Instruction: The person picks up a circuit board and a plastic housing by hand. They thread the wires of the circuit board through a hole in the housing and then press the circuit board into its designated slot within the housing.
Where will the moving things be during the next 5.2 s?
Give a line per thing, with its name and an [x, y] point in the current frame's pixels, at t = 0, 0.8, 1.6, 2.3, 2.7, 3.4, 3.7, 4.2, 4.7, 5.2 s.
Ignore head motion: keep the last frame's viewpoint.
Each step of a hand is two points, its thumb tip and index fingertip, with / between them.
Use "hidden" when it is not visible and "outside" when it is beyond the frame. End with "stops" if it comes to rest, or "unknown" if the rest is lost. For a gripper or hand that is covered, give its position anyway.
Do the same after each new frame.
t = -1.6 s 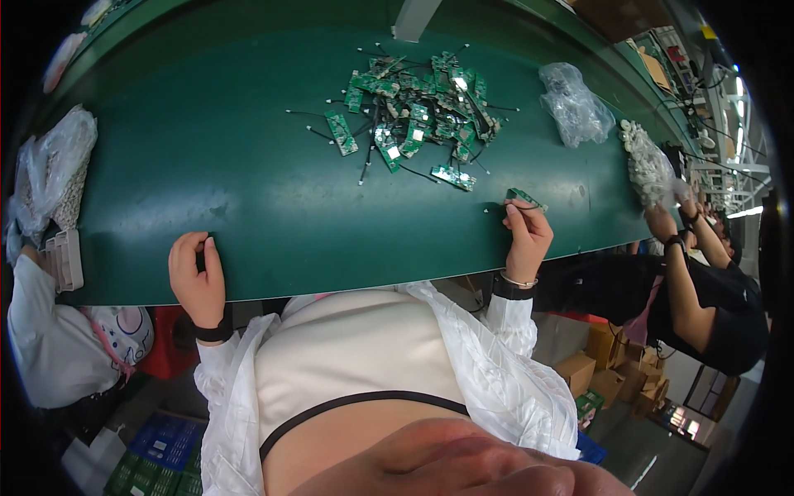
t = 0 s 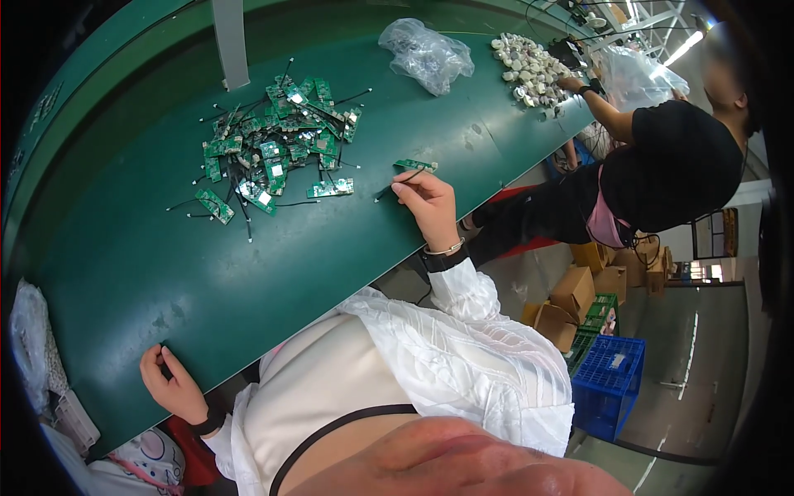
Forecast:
white plastic housing: hidden hidden hidden hidden hidden [156, 186] [156, 186] [163, 180] [253, 279] [284, 286]
green circuit board with wires: [417, 165] [416, 165] [416, 164] [416, 166] [415, 162] [407, 163] [407, 164] [401, 171] [403, 168] [416, 188]
left hand: [161, 351]/[157, 348] [161, 350]/[156, 346] [161, 352]/[156, 347] [161, 351]/[156, 346] [161, 349]/[156, 345] [172, 349]/[162, 345] [178, 348]/[152, 326] [168, 227]/[160, 208] [221, 328]/[222, 312] [249, 333]/[242, 291]
right hand: [396, 188]/[394, 181] [395, 188]/[395, 181] [395, 188]/[394, 180] [394, 189]/[394, 181] [394, 187]/[394, 179] [404, 184]/[405, 175] [401, 185]/[401, 176] [399, 189]/[397, 182] [398, 187]/[395, 180] [412, 189]/[411, 181]

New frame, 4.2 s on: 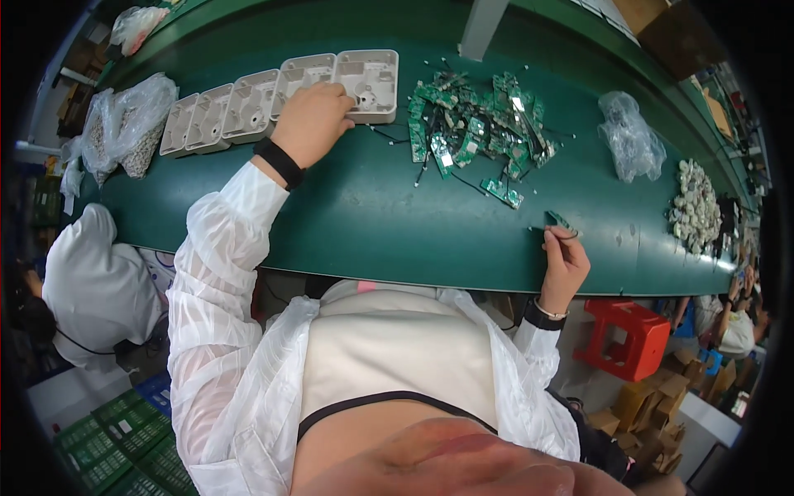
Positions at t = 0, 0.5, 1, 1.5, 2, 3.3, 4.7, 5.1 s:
white plastic housing: [367, 86] [398, 213] [415, 239] [423, 238] [420, 246] [413, 240] [574, 207] [639, 212]
green circuit board with wires: [560, 221] [562, 220] [563, 243] [492, 229] [479, 231] [430, 282] [574, 247] [636, 240]
left hand: [345, 124]/[348, 104] [337, 230]/[348, 219] [354, 253]/[380, 216] [390, 280]/[386, 199] [398, 286]/[397, 210] [389, 281]/[384, 197] [304, 135]/[295, 98] [318, 108]/[303, 95]
right hand: [548, 234]/[551, 227] [548, 232]/[550, 225] [560, 241]/[563, 234] [461, 257]/[463, 250] [442, 260]/[439, 254] [450, 290]/[447, 285] [580, 248]/[579, 239] [638, 235]/[640, 230]

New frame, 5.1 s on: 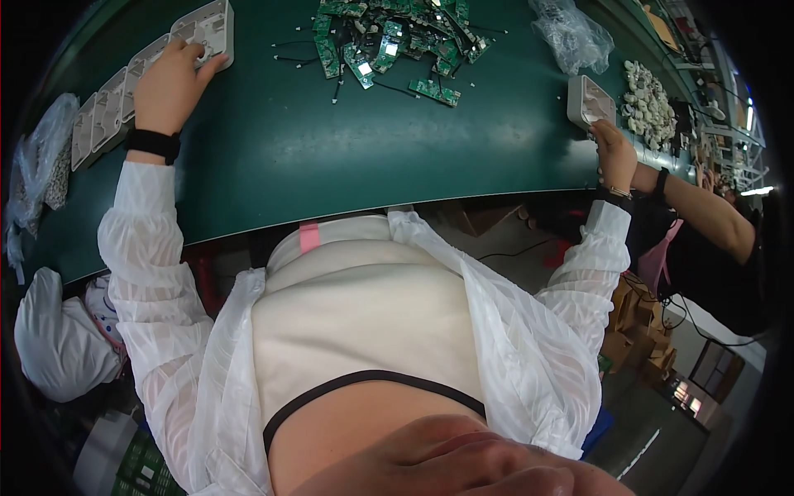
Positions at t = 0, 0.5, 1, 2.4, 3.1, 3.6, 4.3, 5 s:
white plastic housing: [203, 36] [206, 34] [254, 117] [312, 160] [308, 165] [309, 160] [316, 165] [313, 156]
green circuit board with wires: hidden hidden hidden [407, 126] [390, 128] [391, 129] [358, 218] [347, 206]
left hand: [215, 58]/[198, 52] [226, 54]/[213, 52] [247, 185]/[244, 173] [323, 219]/[282, 133] [327, 225]/[278, 136] [321, 222]/[275, 129] [324, 225]/[277, 134] [320, 223]/[271, 132]
right hand: [594, 128]/[595, 124] [567, 106]/[568, 94] [498, 42]/[489, 41] [343, 175]/[337, 163] [347, 182]/[341, 169] [393, 151]/[402, 128] [374, 226]/[358, 212] [347, 208]/[339, 195]

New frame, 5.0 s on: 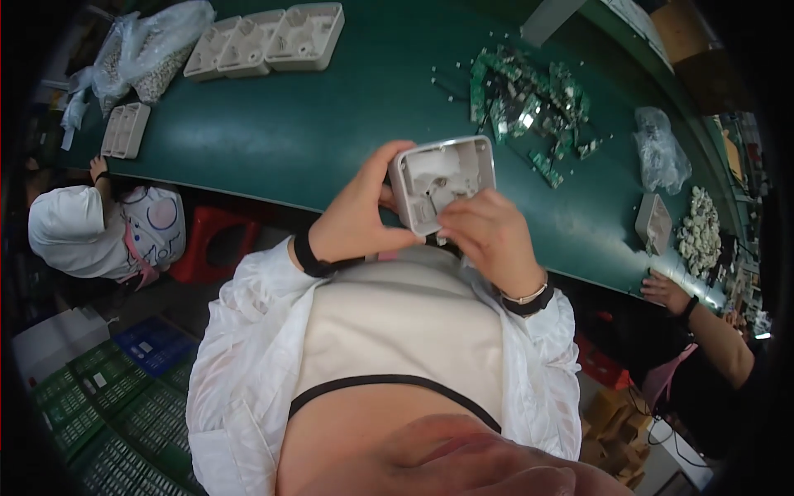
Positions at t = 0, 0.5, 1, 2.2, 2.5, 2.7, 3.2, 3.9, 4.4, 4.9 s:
white plastic housing: [443, 182] [590, 196] [621, 199] [635, 207] stops
white plastic housing: [305, 36] [305, 36] [309, 37] [433, 189] [434, 187] [441, 189] [448, 190] [450, 186] stops
green circuit board with wires: [444, 236] [573, 241] [610, 228] [623, 234] stops
green circuit board with wires: hidden hidden hidden [581, 128] [581, 155] [574, 194] [516, 199] [492, 182] [483, 171] [452, 227]
left hand: [416, 239]/[406, 144] [320, 91]/[312, 57] [309, 64]/[300, 54] [380, 229]/[390, 221] [387, 222]/[392, 150] [392, 223]/[399, 142] [411, 236]/[417, 152] [419, 239]/[414, 150] [412, 229]/[410, 140] [413, 231]/[410, 146]
right hand: [444, 237]/[444, 223] [576, 240]/[577, 233] [612, 224]/[615, 219] [592, 135]/[583, 127] [583, 169]/[583, 159] [533, 190]/[531, 184] [453, 208]/[454, 198] [461, 210]/[464, 202] [481, 195]/[498, 176] [453, 237]/[463, 222]

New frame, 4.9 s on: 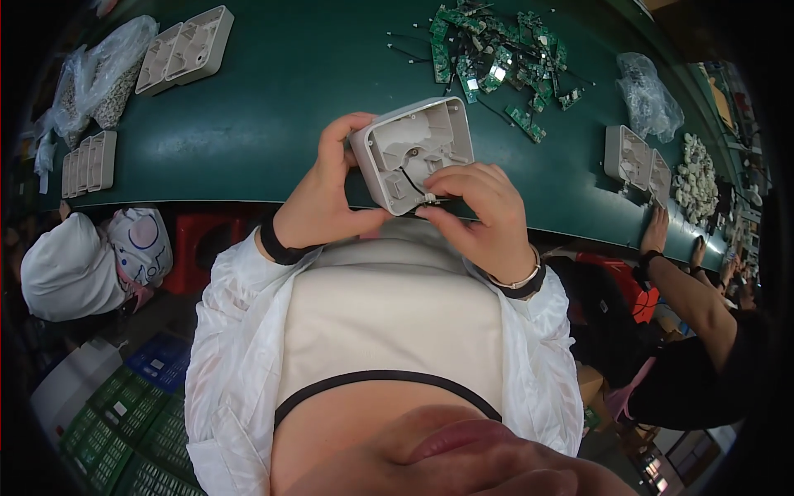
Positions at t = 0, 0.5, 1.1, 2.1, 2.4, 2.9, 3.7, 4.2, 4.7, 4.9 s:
white plastic housing: [413, 153] [413, 153] [405, 146] [590, 136] [592, 143] [599, 149] [588, 148] stops
white plastic housing: [201, 45] [201, 45] [201, 45] [201, 45] [201, 45] [201, 45] [210, 43] [272, 83] [351, 134] [353, 133]
green circuit board with wires: [429, 200] [421, 210] hidden [590, 177] [590, 182] [596, 184] [586, 184] hidden hidden hidden
green circuit board with wires: [525, 123] [525, 123] [525, 123] [525, 123] [525, 123] [525, 123] [525, 123] [525, 123] [540, 114] [549, 131]
left hand: [389, 208]/[370, 118] [385, 212]/[362, 116] [365, 204]/[344, 120] [315, 188]/[327, 136] [291, 171]/[298, 125] [263, 142]/[254, 99] [209, 74]/[196, 69] [257, 143]/[248, 120] [325, 191]/[324, 164] [326, 192]/[325, 163]
right hand: [433, 210]/[440, 193] [430, 229]/[437, 217] [418, 211]/[415, 202] [594, 171]/[598, 167] [593, 175]/[598, 172] [601, 182]/[603, 180] [590, 180]/[593, 175] [550, 141]/[561, 132] [553, 157]/[556, 156] [562, 178]/[560, 174]

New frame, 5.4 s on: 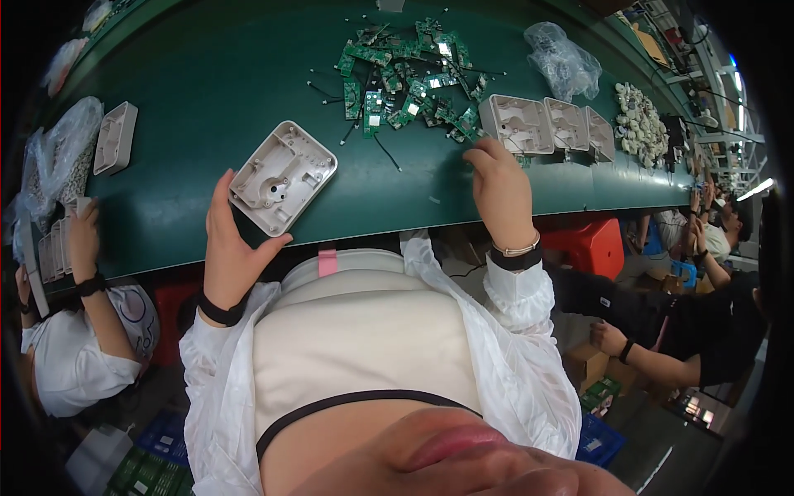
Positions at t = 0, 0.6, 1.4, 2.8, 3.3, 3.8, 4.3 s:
white plastic housing: [283, 177] [293, 179] [304, 175] [300, 177] stops
green circuit board with wires: [466, 126] [478, 141] [436, 124] [339, 174] [310, 210] [330, 165] [343, 169]
left hand: [281, 236]/[232, 172] [290, 237]/[231, 166] [306, 235]/[265, 154] [308, 241]/[259, 156] [302, 237]/[255, 152] stops
right hand: [483, 163]/[475, 153] [462, 171]/[459, 184] [387, 167]/[382, 158] [343, 180]/[339, 157] [342, 202]/[333, 191] [347, 176]/[346, 166] [347, 178]/[347, 162]

